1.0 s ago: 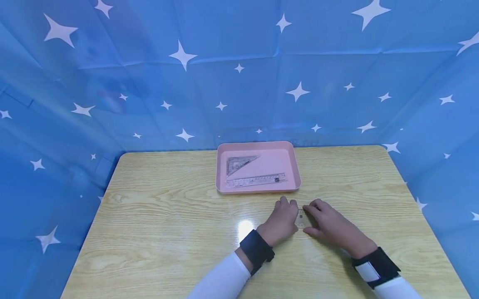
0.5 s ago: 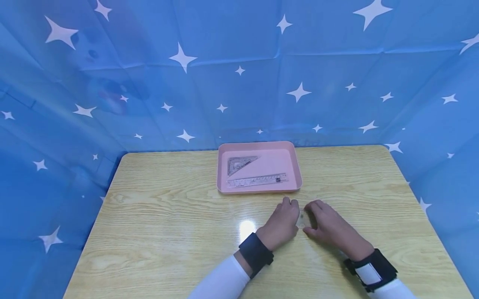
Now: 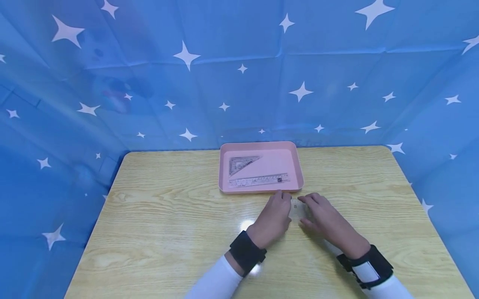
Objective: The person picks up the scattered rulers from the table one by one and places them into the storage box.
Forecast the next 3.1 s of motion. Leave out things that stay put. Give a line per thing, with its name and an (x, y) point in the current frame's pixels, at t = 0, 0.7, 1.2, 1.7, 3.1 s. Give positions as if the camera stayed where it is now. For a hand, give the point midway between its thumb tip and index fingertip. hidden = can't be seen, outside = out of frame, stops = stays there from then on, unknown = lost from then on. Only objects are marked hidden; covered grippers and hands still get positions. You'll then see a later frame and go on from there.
small clear plastic ruler: (296, 208) (274, 184) (258, 170) (251, 160) (247, 158)
left hand: (287, 208) (266, 183) (251, 170) (244, 162) (238, 160)
right hand: (298, 208) (277, 185) (263, 169) (256, 160) (255, 159)

